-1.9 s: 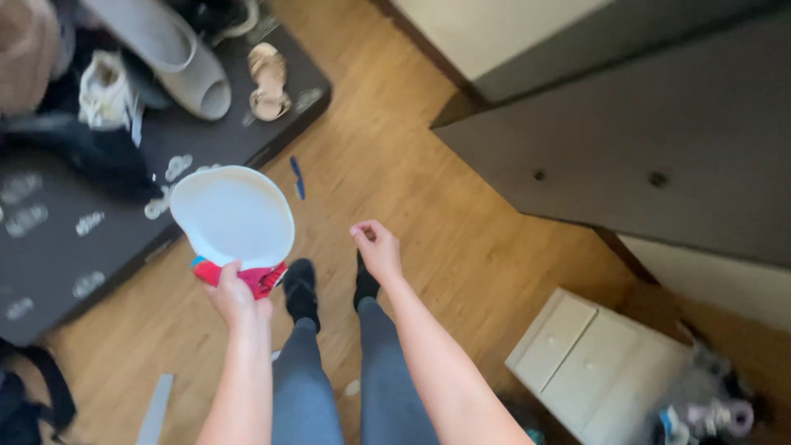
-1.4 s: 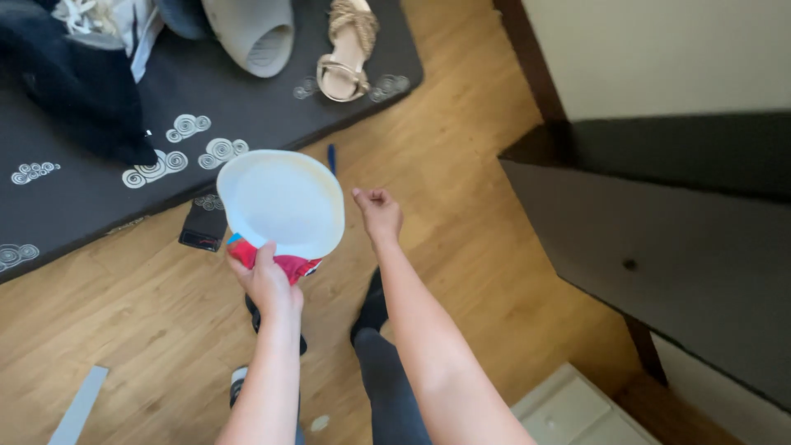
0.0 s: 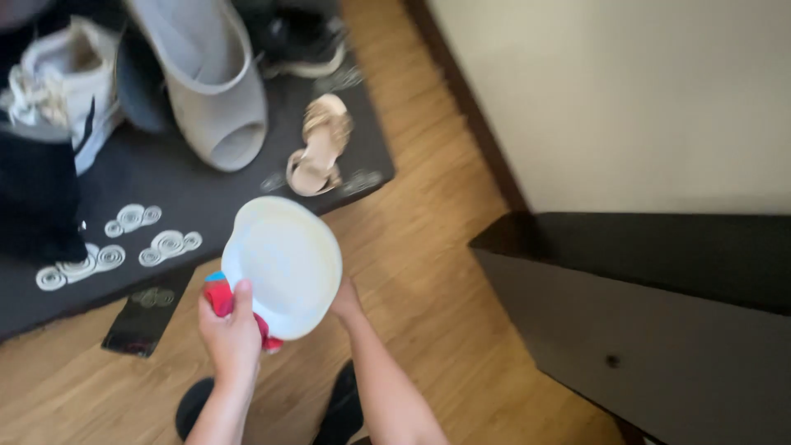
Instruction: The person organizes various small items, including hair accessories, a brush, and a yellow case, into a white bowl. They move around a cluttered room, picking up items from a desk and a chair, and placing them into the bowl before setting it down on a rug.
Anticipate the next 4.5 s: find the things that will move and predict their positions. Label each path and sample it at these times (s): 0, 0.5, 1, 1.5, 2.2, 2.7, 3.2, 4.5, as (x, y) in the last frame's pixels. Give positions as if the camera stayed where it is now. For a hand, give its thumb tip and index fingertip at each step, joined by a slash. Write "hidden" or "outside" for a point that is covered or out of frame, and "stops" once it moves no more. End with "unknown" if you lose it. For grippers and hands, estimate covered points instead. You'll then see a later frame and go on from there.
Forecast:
white bowl: (282, 266) outside outside outside outside outside outside hidden
red and blue cloth: (226, 300) outside outside outside outside outside outside hidden
left hand: (241, 285)/(230, 279) outside/(541, 386) outside outside outside outside outside unknown
right hand: (314, 286)/(321, 271) (623, 437)/(603, 373) outside outside outside outside outside unknown

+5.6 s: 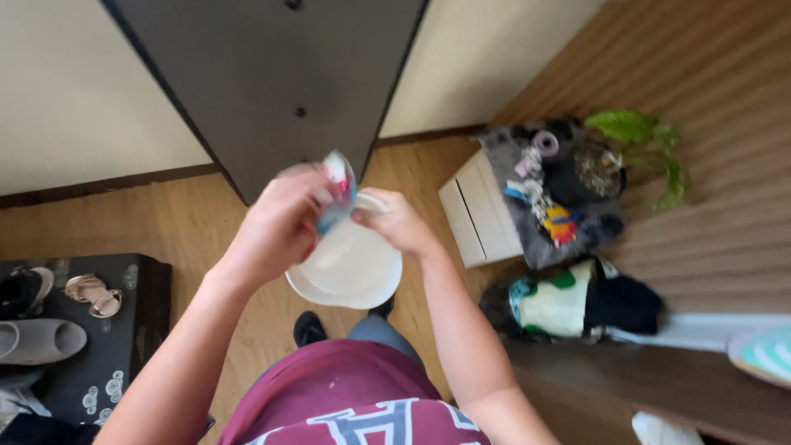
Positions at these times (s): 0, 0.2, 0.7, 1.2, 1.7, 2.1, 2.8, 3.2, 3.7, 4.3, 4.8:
white bowl: (346, 257) (351, 242) (384, 199) (480, 180) (562, 143) (586, 153) (543, 154) (535, 174) (576, 174) (545, 193) (571, 174)
red and blue cloth: (332, 194) (313, 210) (348, 224) (439, 153) (529, 163) (558, 142) (528, 142) (526, 152) hidden hidden (560, 157)
potted plant: (597, 167) (597, 167) (597, 167) (597, 167) (597, 167) (597, 167) (580, 176) (596, 163) stops
left hand: (302, 228)/(318, 180) (298, 216)/(314, 181) (349, 205)/(344, 203) (447, 156)/(445, 123) (541, 151)/(530, 149) (579, 130)/(560, 135) (541, 137)/(542, 125) (543, 149)/(538, 144) (605, 131)/(586, 134) (558, 154)/(570, 134) (598, 129)/(577, 146)
right hand: (351, 220)/(348, 199) (357, 207)/(350, 193) (426, 194)/(438, 193) (519, 173)/(522, 163) (589, 167)/(582, 168) (649, 167)/(629, 163) (588, 202)/(585, 211) (605, 186)/(602, 198) (594, 191)/(598, 199) (608, 183)/(616, 184) (590, 187)/(598, 197)

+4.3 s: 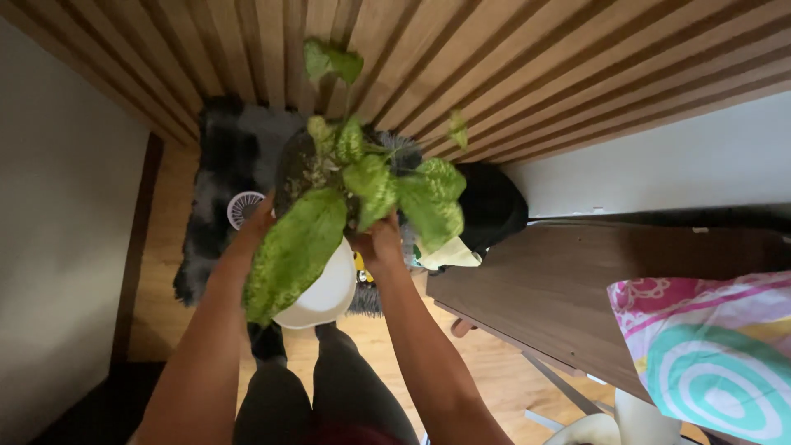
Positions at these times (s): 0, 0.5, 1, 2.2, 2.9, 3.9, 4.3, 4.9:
white bowl: (319, 286) (310, 280) (317, 264) (303, 296) (280, 278) (227, 232) (213, 225) (211, 220)
red and blue cloth: hidden (276, 274) (277, 252) (263, 276) (248, 267) (249, 282) (246, 275) (244, 282)
potted plant: (334, 179) (330, 176) (338, 161) (356, 112) stops
purple handheld fan: (246, 213) (246, 213) (246, 213) (246, 213) (246, 213) (331, 168) (318, 163) (296, 124)
left hand: (285, 221)/(271, 184) (275, 200)/(287, 210) (303, 221)/(295, 230) (288, 242)/(261, 245) (256, 242)/(252, 241) (242, 245)/(241, 247) (243, 238)/(243, 239) (230, 246)/(234, 245)
right hand: (362, 224)/(375, 201) (356, 221)/(380, 199) (354, 208)/(380, 188) (327, 105)/(344, 102) (377, 146)/(393, 110) (329, 201)/(352, 190) (323, 199)/(348, 191) (301, 158)/(326, 153)

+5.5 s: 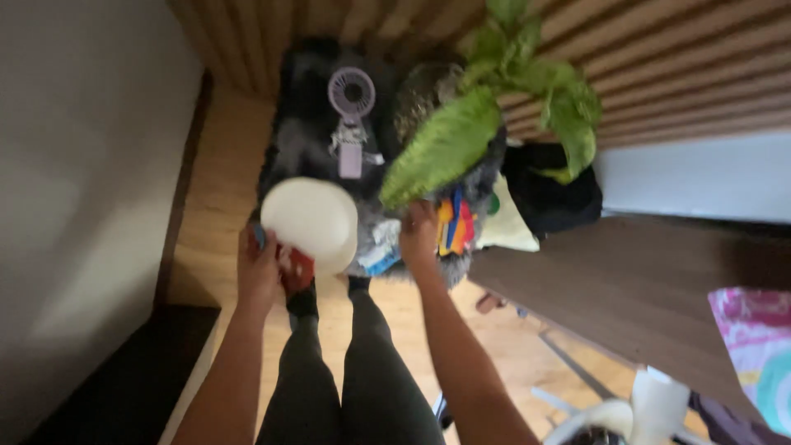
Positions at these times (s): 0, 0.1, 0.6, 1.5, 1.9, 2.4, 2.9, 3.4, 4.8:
white bowl: (309, 222) (310, 217) (323, 244) stops
red and blue cloth: (289, 262) (295, 254) (293, 266) (370, 308) (367, 301) (359, 298) (353, 282) (370, 275) (323, 309)
blue and white plastic packet: (382, 247) (382, 247) (382, 247) (390, 255) (379, 253) (375, 246) (367, 233) (375, 233) (325, 257)
left hand: (271, 230)/(267, 226) (282, 223)/(270, 224) (284, 235)/(259, 225) (371, 288)/(371, 244) (370, 283)/(353, 247) (363, 261)/(351, 250) (349, 244)/(346, 248) (359, 285)/(376, 265) (334, 282)/(325, 274)
right hand: (409, 215)/(402, 211) (414, 225)/(408, 217) (394, 251)/(401, 232) (393, 239)/(391, 226) (379, 238)/(382, 233) (404, 229)/(404, 226) (385, 227)/(391, 214) (386, 226)/(392, 219) (397, 252)/(397, 236)

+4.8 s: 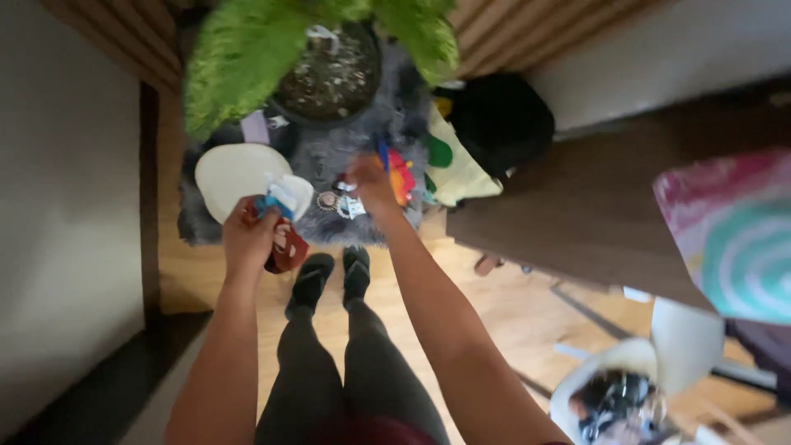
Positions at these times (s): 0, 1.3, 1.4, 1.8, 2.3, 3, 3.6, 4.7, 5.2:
red and blue cloth: (282, 240) (461, 364) (466, 368) (495, 375) (567, 410) (633, 434) (562, 367) (214, 168) (208, 137)
blue and white plastic packet: (287, 195) (448, 311) (451, 310) (492, 327) (545, 366) (551, 356) stops
left hand: (286, 212)/(278, 207) (485, 364)/(460, 348) (491, 368)/(466, 350) (509, 382)/(497, 359) (583, 411)/(571, 391) (648, 429)/(637, 421) (566, 352)/(559, 345) (210, 161)/(201, 158) (199, 121)/(194, 127)
right hand: (351, 176)/(348, 159) (503, 367)/(493, 362) (508, 370)/(497, 364) (533, 396)/(525, 389) (574, 421)/(563, 417) (592, 408)/(581, 405) (565, 395)/(555, 387) (320, 184)/(321, 177) (300, 102)/(300, 97)

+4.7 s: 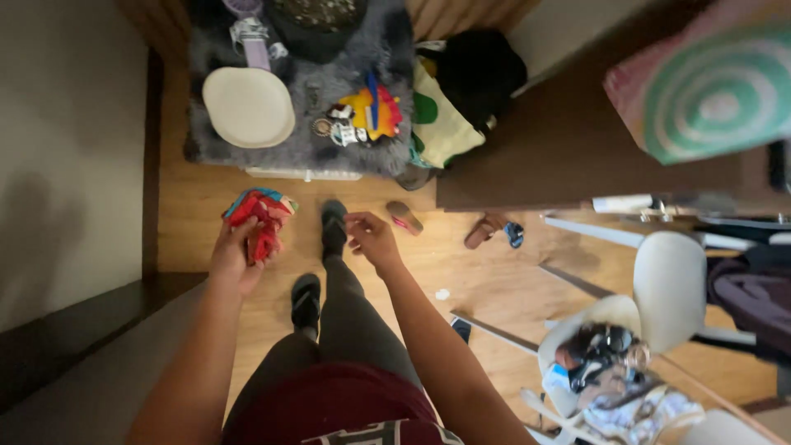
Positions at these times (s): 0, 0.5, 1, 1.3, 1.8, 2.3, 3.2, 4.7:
red and blue cloth: (260, 220) (249, 191) (260, 163) (285, 166) (253, 160) (238, 166) (295, 155) (204, 130)
blue comb: (373, 101) (373, 101) (373, 101) (373, 101) (373, 101) (373, 101) (348, 141) (288, 132)
spiral hair tie: (323, 126) (323, 126) (307, 121) (297, 117) (279, 111) (259, 81) stops
left hand: (256, 215)/(248, 212) (243, 177)/(236, 182) (266, 158)/(255, 153) (290, 173)/(285, 147) (270, 153)/(256, 162) (252, 149)/(239, 169) (293, 135)/(302, 162) (223, 127)/(212, 112)
right hand: (350, 227)/(350, 220) (325, 151)/(324, 146) (318, 139)/(321, 138) (301, 154)/(307, 144) (297, 130)/(304, 128) (316, 111)/(332, 108) (342, 134)/(354, 140) (303, 149)/(307, 147)

